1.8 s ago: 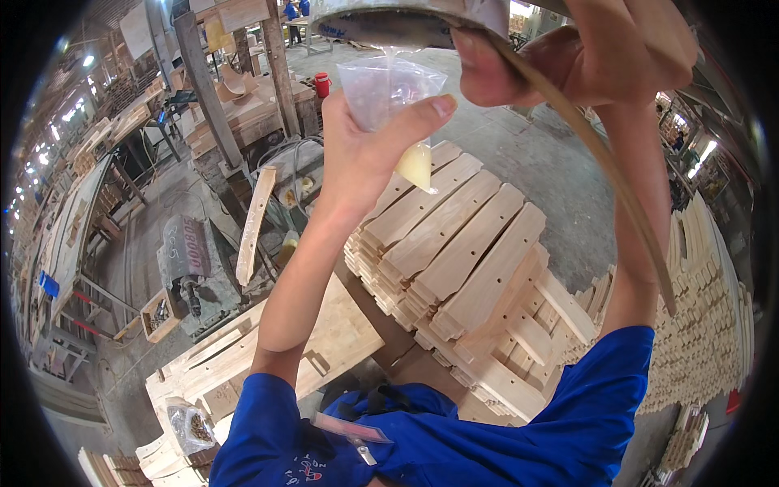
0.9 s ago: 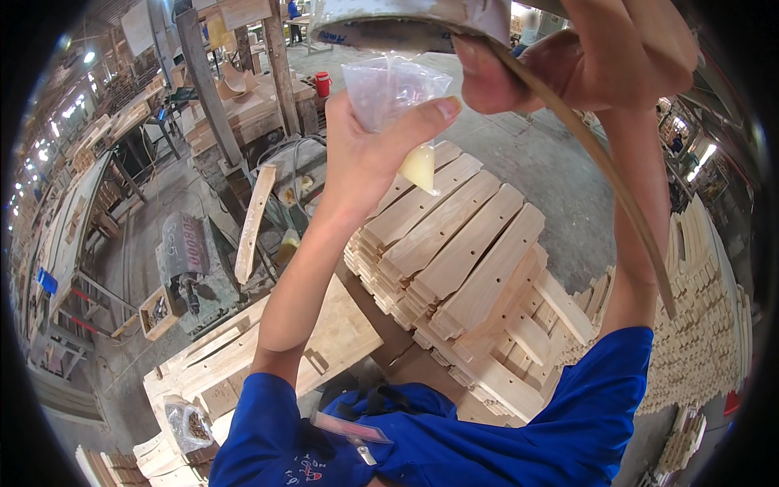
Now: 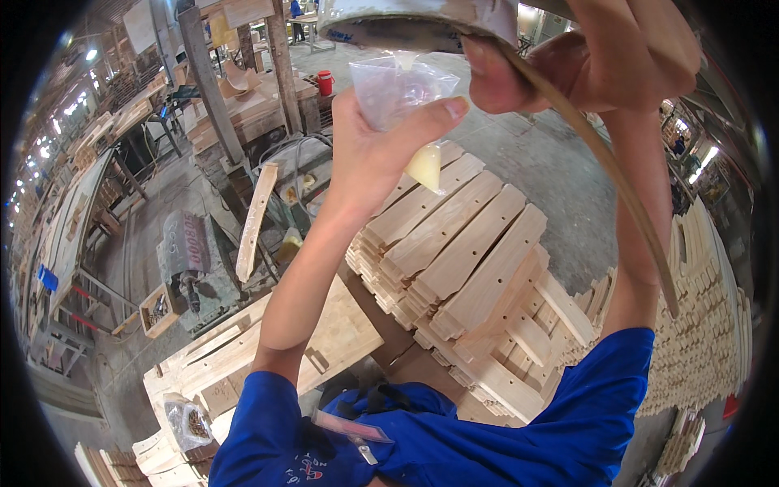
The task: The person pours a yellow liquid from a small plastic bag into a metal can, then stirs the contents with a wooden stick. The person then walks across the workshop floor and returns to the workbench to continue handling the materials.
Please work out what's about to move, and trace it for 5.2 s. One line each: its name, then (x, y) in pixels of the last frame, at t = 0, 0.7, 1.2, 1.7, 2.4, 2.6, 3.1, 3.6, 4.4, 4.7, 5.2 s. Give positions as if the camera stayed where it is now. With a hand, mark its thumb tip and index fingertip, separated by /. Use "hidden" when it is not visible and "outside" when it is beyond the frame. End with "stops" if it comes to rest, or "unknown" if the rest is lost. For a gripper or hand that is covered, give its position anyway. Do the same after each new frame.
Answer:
flat wooden stirring stick: (607, 158) (594, 151) (597, 152) (601, 154) (603, 159) (604, 160) (606, 161) (604, 163) (601, 166) (583, 158) (595, 164)
right hand: (451, 75)/outside (451, 63)/outside (443, 61)/outside (449, 74)/outside (432, 98)/outside (444, 83)/outside (442, 99)/outside (470, 48)/outside (445, 47)/outside (436, 92)/outside (448, 93)/outside

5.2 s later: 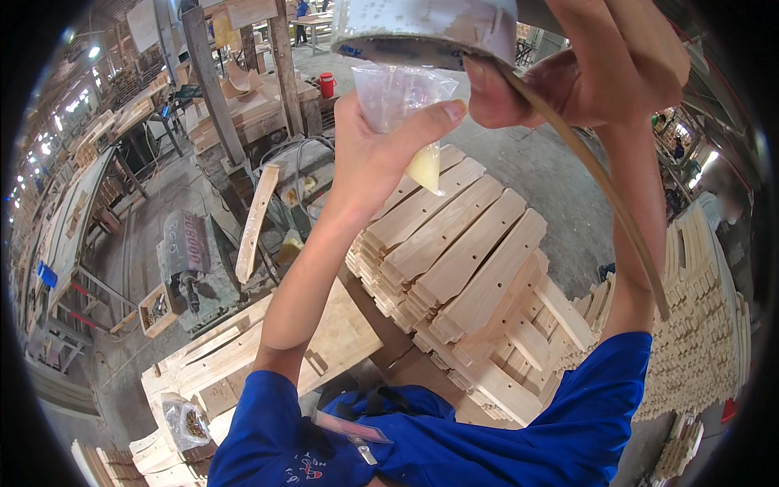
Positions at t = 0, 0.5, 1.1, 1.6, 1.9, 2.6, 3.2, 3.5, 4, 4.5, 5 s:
small clear plastic bag of yellow glue: (405, 107) (393, 136) (350, 196) (277, 230) (240, 239) (211, 260) (314, 332) (320, 337) (315, 341) (311, 341) (305, 340)
white round can with flat green base: (424, 30) (415, 63) (361, 134) (284, 187) (244, 199) (226, 208) (316, 307) (343, 318) (334, 324) (320, 314) (291, 289)
flat wooden stirring stick: (594, 169) (560, 165) (483, 185) (365, 190) (303, 184) (244, 167) (348, 288) (379, 312) (370, 324) (364, 311) (329, 287)
left hand: (455, 109)/(441, 100) (440, 137)/(426, 111) (391, 198)/(373, 167) (317, 225)/(302, 206) (276, 233)/(262, 219) (243, 258)/(234, 257) (332, 337)/(324, 325) (332, 347)/(324, 329) (326, 357)/(317, 333) (345, 335)/(309, 292) (319, 308)/(274, 265)
right hand: (455, 100)/outside (452, 96)/outside (385, 142)/(397, 66) (304, 186)/(292, 145) (261, 197)/(242, 163) (225, 192)/(223, 177) (327, 289)/(328, 288) (357, 306)/(359, 301) (344, 319)/(355, 312) (332, 308)/(341, 292) (307, 291)/(310, 272)

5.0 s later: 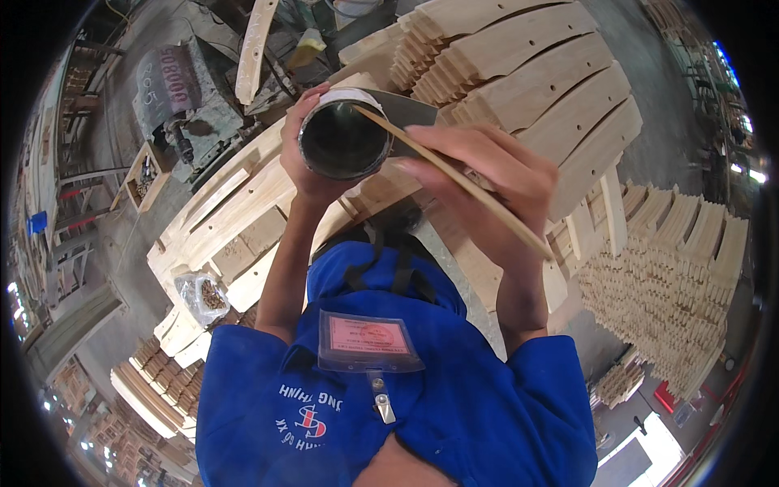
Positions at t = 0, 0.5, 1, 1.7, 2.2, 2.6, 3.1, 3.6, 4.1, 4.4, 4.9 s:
white round can with flat green base: (344, 134) (261, 166) (215, 176) (200, 181) (203, 181) (192, 192) (178, 189) (165, 186) (165, 176) (170, 172) (176, 171)
flat wooden stirring stick: (456, 178) (346, 290) (274, 300) (270, 294) (288, 322) (285, 315) (275, 306) (299, 267) (310, 257) (311, 229) (303, 198)
left hand: (387, 162)/(315, 97) (326, 160)/(211, 135) (243, 156)/(163, 180) (211, 165)/(148, 196) (213, 169)/(153, 204) (218, 172)/(144, 229) (182, 158)/(137, 233) (179, 153)/(130, 239) (189, 131)/(130, 230) (205, 122)/(141, 217) (206, 119)/(166, 205)
right hand: (407, 176)/(416, 140) (323, 275)/(294, 247) (281, 291)/(251, 282) (260, 277)/(222, 270) (267, 299)/(233, 283) (285, 308)/(235, 301) (286, 292)/(231, 291) (292, 257)/(258, 253) (297, 247)/(269, 229) (300, 216)/(283, 194) (295, 184)/(282, 172)

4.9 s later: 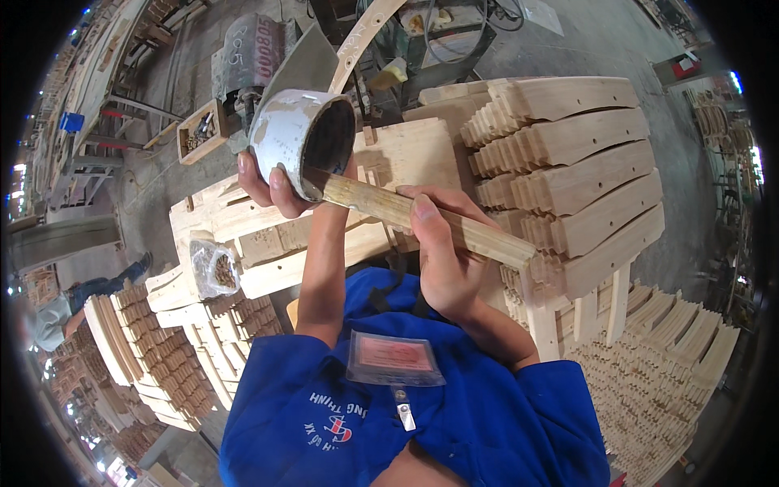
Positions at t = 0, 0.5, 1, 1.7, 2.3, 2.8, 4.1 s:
white round can with flat green base: (303, 144) (280, 146) (284, 163) (333, 176) (359, 220) (396, 173) (410, 165)
flat wooden stirring stick: (420, 219) (371, 180) (366, 164) (393, 170) (413, 217) (452, 195) (448, 184)
left hand: (338, 109)/(297, 171) (308, 123)/(258, 162) (327, 138)/(221, 173) (370, 182)/(301, 154) (379, 239)/(343, 198) (405, 192)/(391, 150) (396, 229)/(394, 212)
right hand: (419, 206)/(407, 191) (376, 167)/(361, 161) (397, 155)/(382, 154) (421, 161)/(406, 154) (429, 206)/(422, 204) (468, 194)/(461, 192) (455, 180)/(450, 180)

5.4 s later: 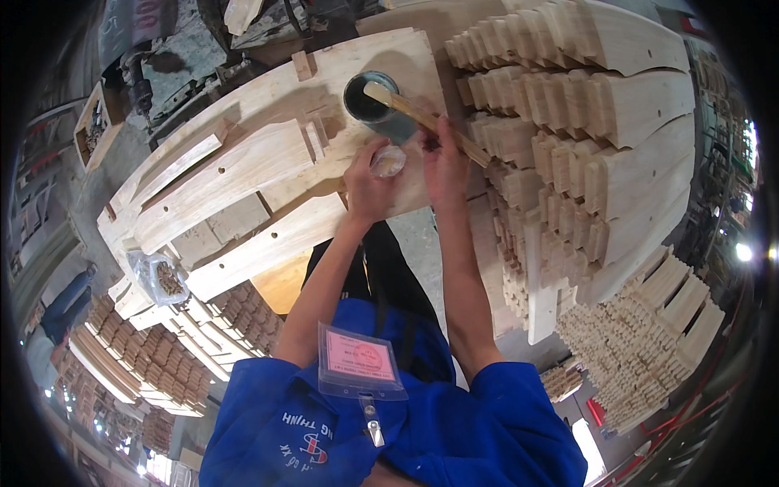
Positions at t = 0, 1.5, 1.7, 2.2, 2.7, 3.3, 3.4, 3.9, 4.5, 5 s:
small clear plastic bag of yellow glue: (388, 161) (398, 168) (378, 155) (356, 139) (359, 86) (406, 67) (421, 52) (464, 10) (497, 25) (484, 26)
flat wooden stirring stick: (428, 122) (428, 114) (426, 111) (432, 118) (451, 121) (505, 102) (521, 105) (572, 172) (654, 179) (669, 155)
left hand: (403, 164)/(386, 139) (411, 183)/(413, 154) (407, 174)/(401, 142) (382, 147)/(366, 122) (372, 99)/(356, 70) (408, 83)/(396, 43) (421, 72)/(406, 30) (461, 26)/outside (460, 52)/(471, 0) (449, 62)/(473, 9)
right hand: (443, 119)/(436, 117) (443, 110)/(436, 108) (439, 108)/(431, 106) (444, 115)/(438, 112) (470, 113)/(460, 111) (467, 63)/(469, 63) (471, 58)/(478, 50) (500, 78)/(533, 42) (615, 81)/(617, 81) (653, 92)/(644, 98)

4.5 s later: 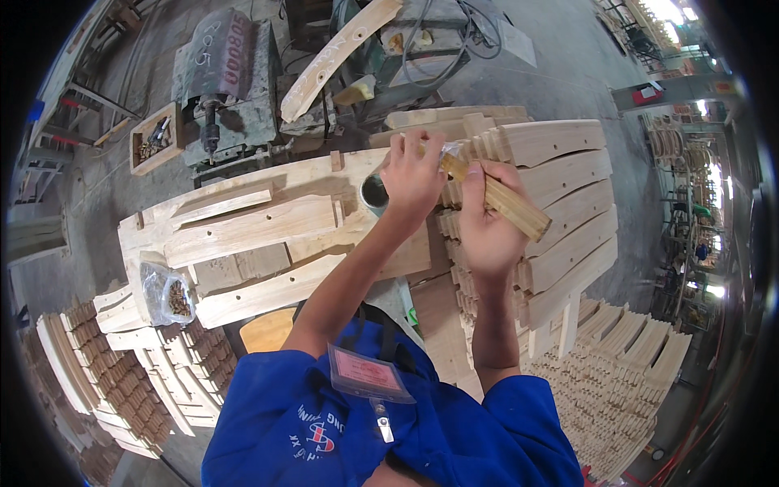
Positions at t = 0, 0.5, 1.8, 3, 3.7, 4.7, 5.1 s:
small clear plastic bag of yellow glue: (449, 156) (445, 156) (403, 172) (377, 229) (381, 241) (384, 245) (385, 238)
flat wooden stirring stick: (495, 195) (508, 188) (491, 192) (399, 205) (389, 206) (405, 211) (412, 202)
left hand: (434, 168)/(441, 142) (428, 173)/(442, 146) (419, 176)/(408, 157) (386, 236)/(384, 224) (379, 259)/(382, 235) (384, 263)/(376, 228) (396, 207)/(366, 168)
right hand: (475, 170)/(477, 170) (496, 169)/(495, 173) (512, 186)/(505, 185) (390, 201)/(390, 190) (389, 212)/(382, 195) (395, 204)/(396, 194) (403, 193)/(404, 190)

